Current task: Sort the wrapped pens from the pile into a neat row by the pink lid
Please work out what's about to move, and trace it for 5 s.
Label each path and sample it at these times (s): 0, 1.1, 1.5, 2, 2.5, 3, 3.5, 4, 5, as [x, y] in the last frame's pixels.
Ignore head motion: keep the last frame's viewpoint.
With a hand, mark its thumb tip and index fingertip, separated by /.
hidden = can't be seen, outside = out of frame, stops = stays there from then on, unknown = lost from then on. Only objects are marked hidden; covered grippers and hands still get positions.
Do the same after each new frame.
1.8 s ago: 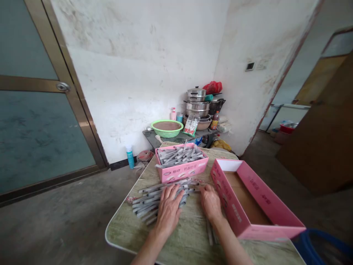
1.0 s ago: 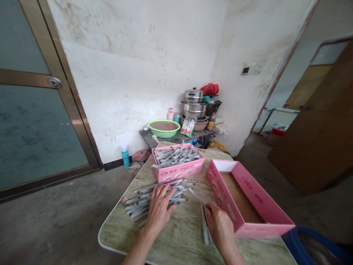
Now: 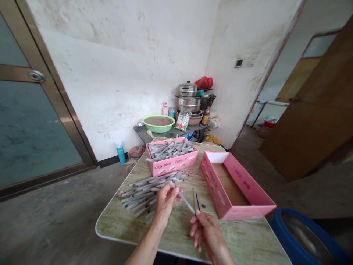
translucent grey pen: [184, 199] [194, 218] [195, 219] [194, 218] [193, 217] [194, 216] [192, 215] [184, 202] [188, 201]
left hand: [178, 188]/[179, 187] [188, 218]/[185, 229] [188, 216]/[185, 230] [186, 216]/[183, 229] [185, 216]/[182, 228] [186, 215]/[183, 227] [186, 215]/[182, 226] [183, 204]/[182, 214] [186, 203]/[184, 214]
right hand: [198, 209]/[192, 221] [206, 216]/[204, 228] [206, 213]/[206, 227] [205, 214]/[204, 222] [203, 215]/[204, 220] [206, 211]/[204, 224] [203, 215]/[203, 218] [197, 222]/[199, 232] [210, 210]/[208, 205]

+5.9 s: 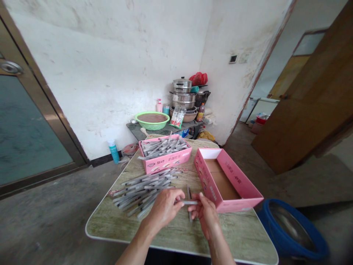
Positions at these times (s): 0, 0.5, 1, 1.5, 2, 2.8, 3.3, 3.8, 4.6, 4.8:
translucent grey pen: [186, 202] [182, 198] [170, 187] [186, 193] [188, 198] [189, 203] [188, 204] [190, 198] [189, 190] [188, 189]
translucent grey pen: [190, 209] [190, 209] [190, 209] [190, 209] [190, 209] [190, 209] [190, 201] [191, 193] [191, 189] [190, 188]
thin black pen refill: hidden hidden [199, 196] [193, 196] [193, 194] [193, 196] [193, 196] [194, 190] hidden hidden
left hand: [182, 203]/[186, 201] [177, 194]/[183, 197] [166, 187]/[172, 184] [183, 204]/[187, 194] [186, 204]/[189, 194] [190, 205]/[191, 195] [184, 204]/[189, 193] [185, 202]/[191, 192] [180, 199]/[185, 191] [180, 200]/[185, 192]
right hand: [199, 192]/[193, 196] [200, 201]/[197, 200] [211, 208]/[210, 200] [199, 208]/[194, 204] [197, 209]/[192, 209] [227, 200]/[226, 198] [194, 204]/[193, 198] [195, 201]/[191, 194] [200, 200]/[195, 198] [199, 198]/[195, 197]

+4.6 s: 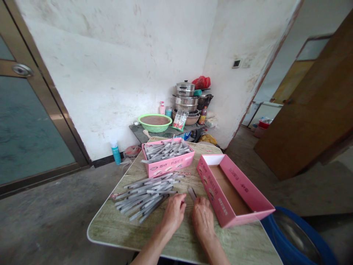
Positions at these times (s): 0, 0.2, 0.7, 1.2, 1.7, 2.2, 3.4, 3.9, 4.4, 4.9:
empty pink box lid: [230, 191] [230, 191] [230, 191] [230, 191] [230, 191] [231, 189] [239, 197] stops
translucent grey pen: [191, 196] [191, 195] [193, 193] [198, 192] [202, 197] [208, 204] stops
translucent grey pen: [194, 194] [193, 194] [197, 192] [201, 191] [206, 197] [212, 206] [212, 206] [212, 206] [212, 206] hidden
translucent grey pen: hidden hidden hidden hidden [191, 194] [199, 207] [174, 200] [178, 212] [180, 215] [182, 214]
left hand: [182, 205]/[188, 197] [182, 206]/[187, 198] [168, 192]/[173, 190] [167, 194]/[171, 194] [190, 195]/[193, 196] [204, 197]/[202, 199] [174, 201]/[175, 203] [179, 211]/[177, 219] [179, 216]/[177, 223] [179, 217]/[179, 222]
right hand: [203, 206]/[198, 204] [202, 204]/[197, 203] [200, 202]/[197, 202] [206, 202]/[204, 203] [209, 203]/[207, 202] [234, 213]/[234, 204] [179, 188]/[180, 198] [186, 202]/[183, 209] [188, 207]/[186, 212] [191, 206]/[191, 205]

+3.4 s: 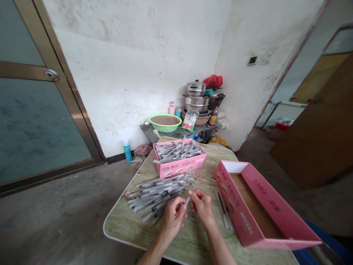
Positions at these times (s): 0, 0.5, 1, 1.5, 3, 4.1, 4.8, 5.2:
translucent grey pen: [186, 203] [191, 216] [194, 220] [195, 219] [213, 213] [215, 200] [218, 210] [218, 210]
left hand: [186, 204]/[187, 206] [191, 216]/[190, 223] [192, 221]/[190, 227] [192, 221]/[191, 226] [214, 204]/[213, 202] [210, 208]/[217, 202] [162, 188]/[166, 185] [161, 188]/[165, 186]
right hand: [191, 191]/[192, 201] [199, 207]/[196, 213] [202, 212]/[199, 217] [204, 211]/[203, 210] [225, 222]/[219, 223] [219, 212]/[215, 214] [201, 218]/[198, 216] [201, 219]/[198, 218]

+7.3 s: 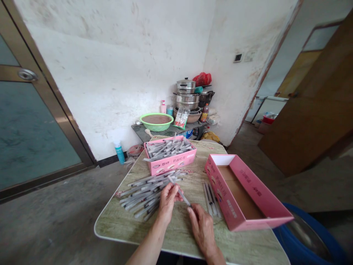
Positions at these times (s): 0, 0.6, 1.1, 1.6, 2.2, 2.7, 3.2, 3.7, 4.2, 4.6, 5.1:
translucent grey pen: [180, 192] [178, 191] [177, 190] [175, 188] [195, 201] [202, 195] [205, 201] [204, 196] stops
thin black pen refill: hidden hidden hidden [194, 208] [206, 200] [206, 197] hidden hidden hidden hidden hidden
left hand: [178, 187]/[179, 188] [176, 186]/[178, 186] [175, 185]/[176, 185] [173, 185]/[174, 185] [198, 195]/[197, 191] [206, 198]/[204, 189] [203, 200]/[207, 192] [195, 200]/[199, 189] [165, 181]/[168, 178] [166, 181]/[171, 178] [181, 182]/[182, 182]
right hand: [191, 210]/[189, 211] [191, 211]/[188, 210] [194, 210]/[191, 205] [203, 219]/[201, 219] [216, 217]/[214, 221] [212, 212]/[210, 216] [215, 212]/[213, 211] [214, 205]/[211, 204] [199, 207]/[199, 206] [198, 208]/[197, 206] [201, 204]/[197, 205]

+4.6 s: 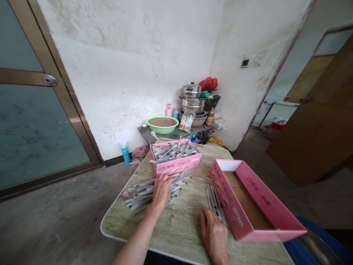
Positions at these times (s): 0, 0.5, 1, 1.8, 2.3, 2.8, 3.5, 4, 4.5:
translucent grey pen: hidden [187, 192] [188, 194] [188, 195] [188, 195] [188, 194] [186, 192] [188, 194] [177, 188]
left hand: [170, 184]/[176, 181] [186, 186]/[186, 186] [192, 194]/[193, 196] [190, 193]/[191, 196] [190, 193]/[191, 196] [190, 192]/[191, 195] [189, 191]/[189, 194] [192, 193]/[192, 196] [180, 187]/[181, 189]
right hand: [203, 214]/[202, 212] [206, 210]/[201, 210] [202, 211]/[198, 218] [200, 212]/[195, 215] [198, 213]/[196, 213] [199, 211]/[196, 214] [200, 214]/[198, 213] [200, 212]/[196, 212] [199, 219]/[198, 222]

